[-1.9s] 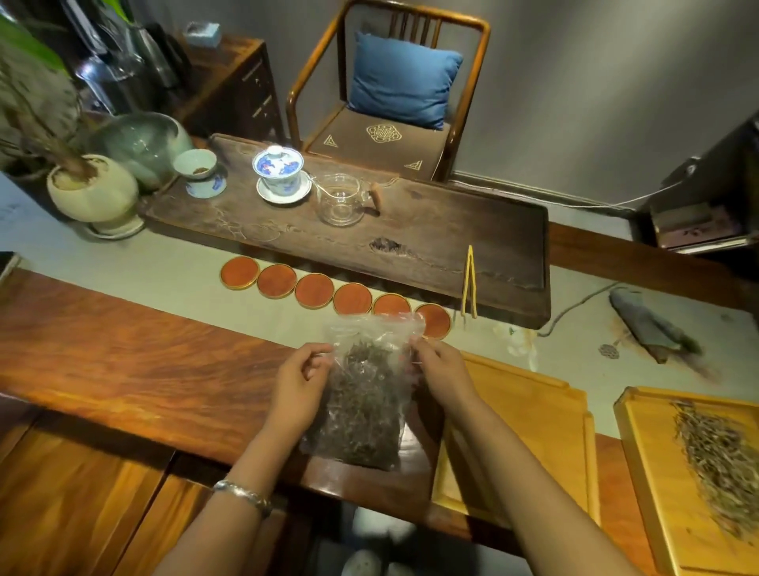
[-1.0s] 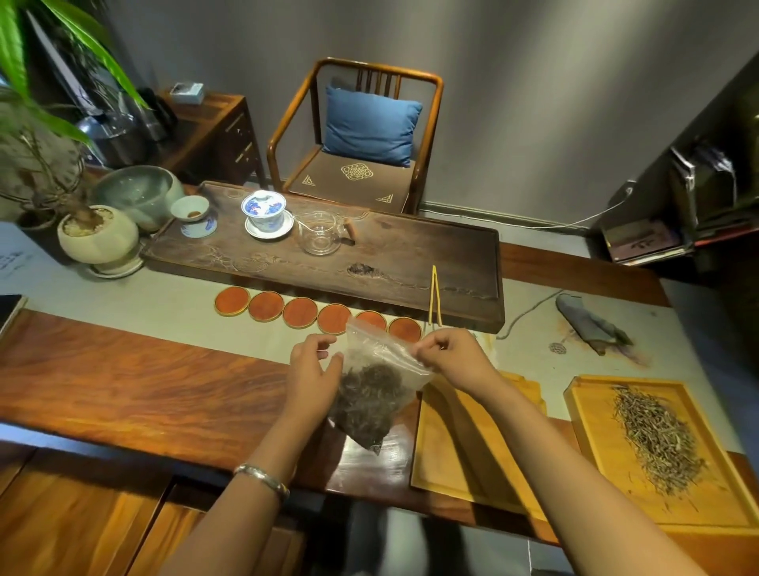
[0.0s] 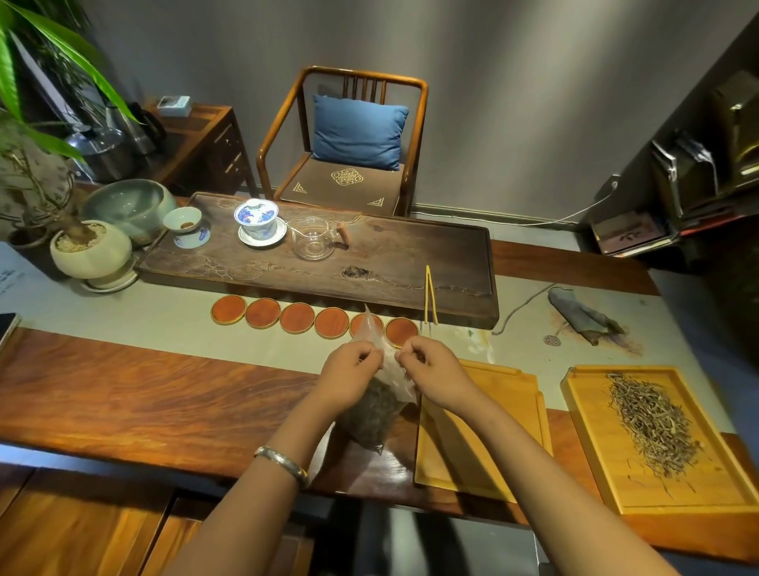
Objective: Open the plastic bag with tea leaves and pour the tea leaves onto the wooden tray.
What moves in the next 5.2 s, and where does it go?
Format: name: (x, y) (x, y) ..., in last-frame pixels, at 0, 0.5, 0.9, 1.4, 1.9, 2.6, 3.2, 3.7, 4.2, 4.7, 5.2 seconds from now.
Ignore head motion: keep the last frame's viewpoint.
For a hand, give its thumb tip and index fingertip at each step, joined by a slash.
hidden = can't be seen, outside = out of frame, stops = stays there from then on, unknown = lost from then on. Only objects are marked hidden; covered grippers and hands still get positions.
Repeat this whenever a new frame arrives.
clear plastic bag: (379, 385) (381, 379) (385, 379) (403, 372) (436, 377) (494, 378) (508, 434) (489, 459) (494, 444) (499, 435) (510, 432)
bunch of dried tea leaves: (371, 412) (373, 403) (376, 403) (382, 400) (401, 397) (457, 417) (486, 474) (484, 487) (490, 459) (494, 441) (500, 419)
left hand: (378, 352)/(373, 374) (347, 338)/(338, 365) (351, 341)/(344, 366) (346, 378)/(347, 354) (408, 424)/(393, 350) (478, 449)/(446, 379) (479, 443)/(472, 445) (474, 469)/(459, 467) (480, 439)/(465, 450) (484, 429)/(472, 436) (484, 414)/(468, 404)
right hand: (398, 352)/(403, 368) (440, 345)/(447, 364) (435, 341)/(432, 351) (451, 340)/(438, 354) (494, 365)/(466, 369) (451, 424)/(460, 406) (512, 470)/(485, 447) (512, 480)/(499, 488) (533, 454)/(522, 471) (540, 438)/(542, 458) (561, 419)/(547, 412)

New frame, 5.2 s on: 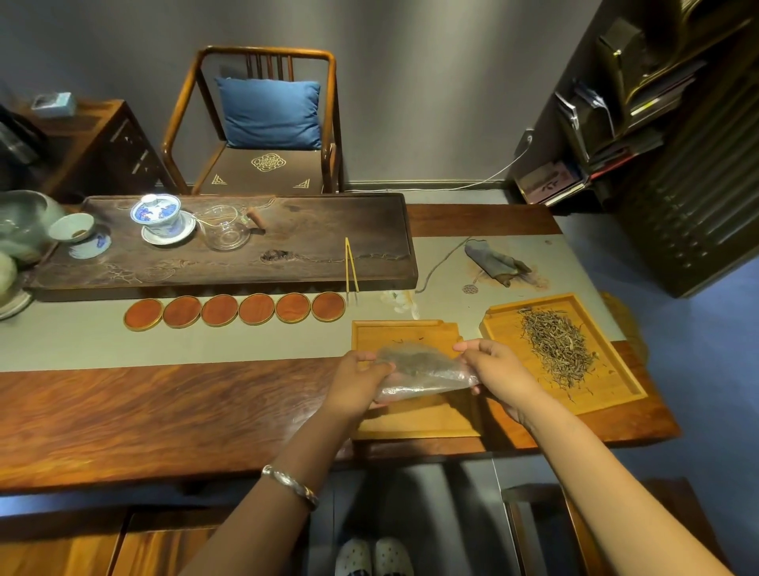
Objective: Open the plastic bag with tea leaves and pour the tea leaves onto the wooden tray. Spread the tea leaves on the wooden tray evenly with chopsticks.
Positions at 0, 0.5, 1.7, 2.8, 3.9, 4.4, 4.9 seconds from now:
clear plastic bag: (420, 374) (427, 390) (422, 401) (413, 366) (278, 369) (266, 388) (266, 388)
bamboo tongs (chopsticks): (351, 268) (351, 268) (351, 268) (351, 268) (351, 268) (350, 269) (378, 250)
bunch of dried tea leaves: (419, 366) (414, 365) (419, 369) (403, 370) stops
left hand: (393, 362)/(382, 357) (400, 376)/(382, 361) (388, 379)/(380, 366) (364, 336)/(364, 328) (249, 359)/(239, 351) (335, 331)/(337, 324) (352, 338)/(353, 337)
right hand: (462, 353)/(451, 350) (451, 371)/(447, 387) (465, 369)/(457, 368) (463, 333)/(454, 329) (296, 341)/(312, 343) (354, 269)/(338, 259) (374, 258)/(377, 253)

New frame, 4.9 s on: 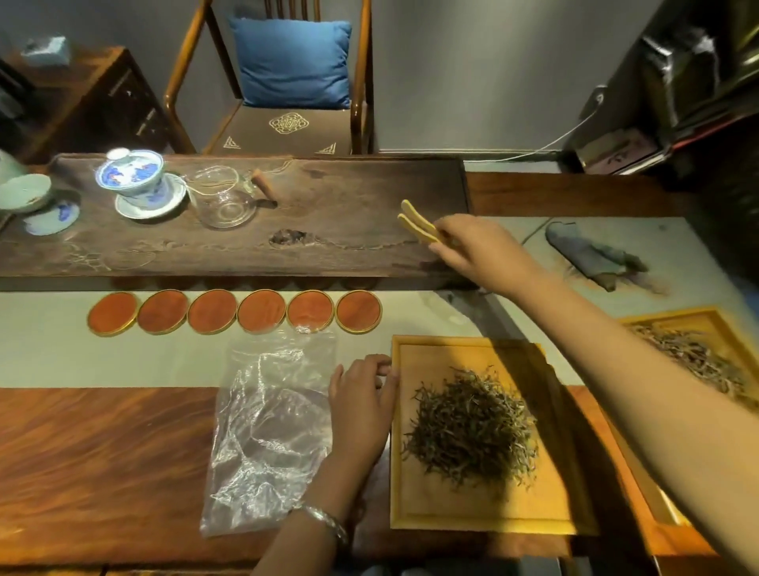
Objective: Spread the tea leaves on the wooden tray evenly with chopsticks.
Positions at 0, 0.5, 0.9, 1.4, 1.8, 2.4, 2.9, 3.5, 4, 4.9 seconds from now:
bamboo tongs (chopsticks): (436, 234) (521, 420) (513, 443) (528, 426) (497, 466) (477, 511) (497, 426) (464, 422) (453, 466) (556, 443)
right hand: (431, 247)/(434, 238) (515, 438)/(512, 409) (513, 466)/(513, 434) (532, 449)/(535, 416) (497, 492)/(496, 456) (480, 531)/(474, 491) (496, 439)/(502, 418) (463, 432)/(470, 410) (459, 481)/(455, 448) (555, 462)/(566, 437)

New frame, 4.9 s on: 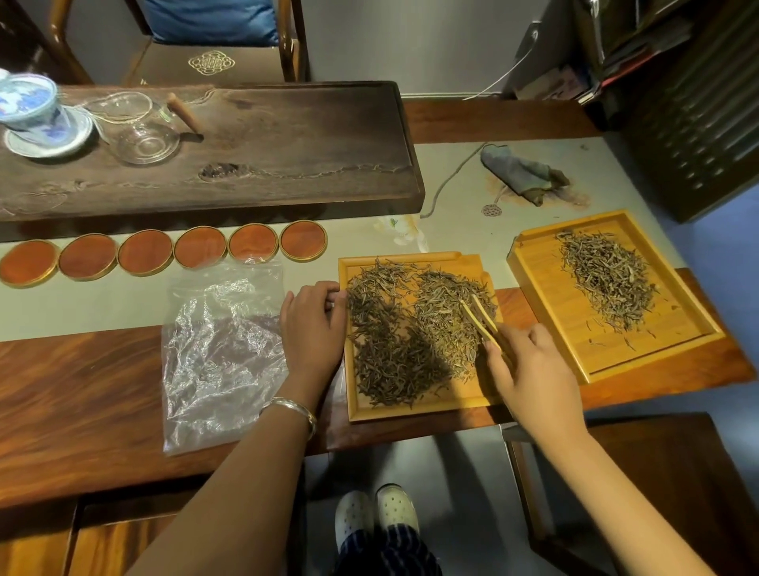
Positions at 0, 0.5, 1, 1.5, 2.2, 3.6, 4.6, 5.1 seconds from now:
bamboo tongs (chopsticks): (489, 331) (498, 355) (508, 376) (419, 404) (473, 410) (476, 299) (384, 290) (402, 288)
right hand: (488, 345)/(498, 326) (504, 374)/(507, 350) (510, 396)/(509, 368) (423, 417)/(419, 390) (475, 430)/(472, 399) (475, 306)/(483, 288) (385, 294)/(392, 282) (405, 294)/(410, 274)

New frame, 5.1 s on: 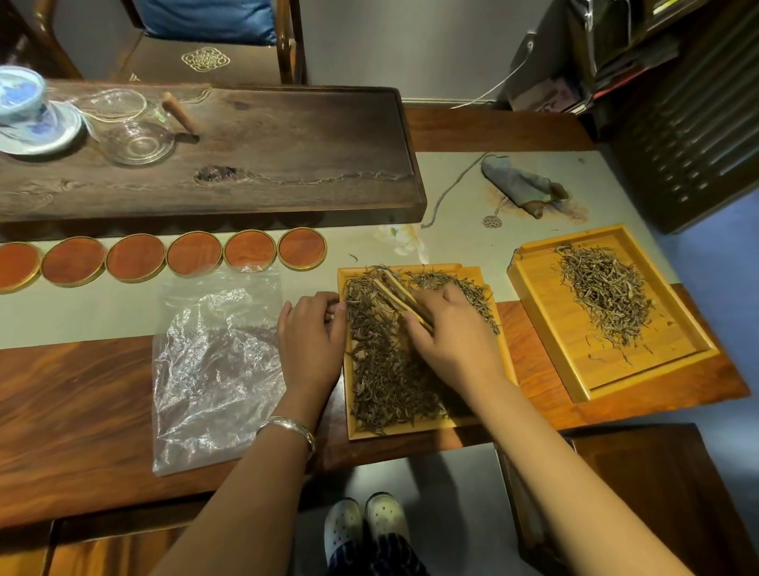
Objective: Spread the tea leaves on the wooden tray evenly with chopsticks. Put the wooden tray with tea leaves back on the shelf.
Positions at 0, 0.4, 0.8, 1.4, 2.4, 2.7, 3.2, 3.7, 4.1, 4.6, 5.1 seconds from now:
shallow square wooden tray: (425, 349) (425, 349) (425, 349) (425, 349) (425, 349) (425, 349) (425, 349) (425, 349) (429, 347) (428, 346) (363, 247)
bamboo tongs (chopsticks): (406, 302) (436, 327) (461, 326) (506, 334) (501, 337) (484, 265) (391, 248) (407, 245) (407, 245) (407, 245) hidden
bunch of dried tea leaves: (414, 349) (417, 349) (418, 349) (421, 347) (421, 349) (424, 346) (424, 346) (424, 346) (427, 346) (425, 344) (359, 246)
left hand: (340, 302)/(340, 302) (340, 302)/(340, 301) (340, 301)/(342, 301) (341, 302)/(342, 302) (341, 302)/(341, 303) (340, 302)/(342, 302) (338, 301)/(341, 299) (338, 300)/(341, 302) (335, 322)/(329, 305) (338, 350)/(340, 325) (211, 269)/(216, 240)
right hand: (408, 308)/(413, 287) (437, 333)/(442, 312) (460, 337)/(467, 315) (509, 354)/(511, 330) (502, 349)/(505, 329) (491, 277)/(492, 258) (397, 245)/(395, 243) (497, 281)/(492, 266) (518, 339)/(511, 325) (504, 339)/(497, 343) (483, 209)/(475, 235)

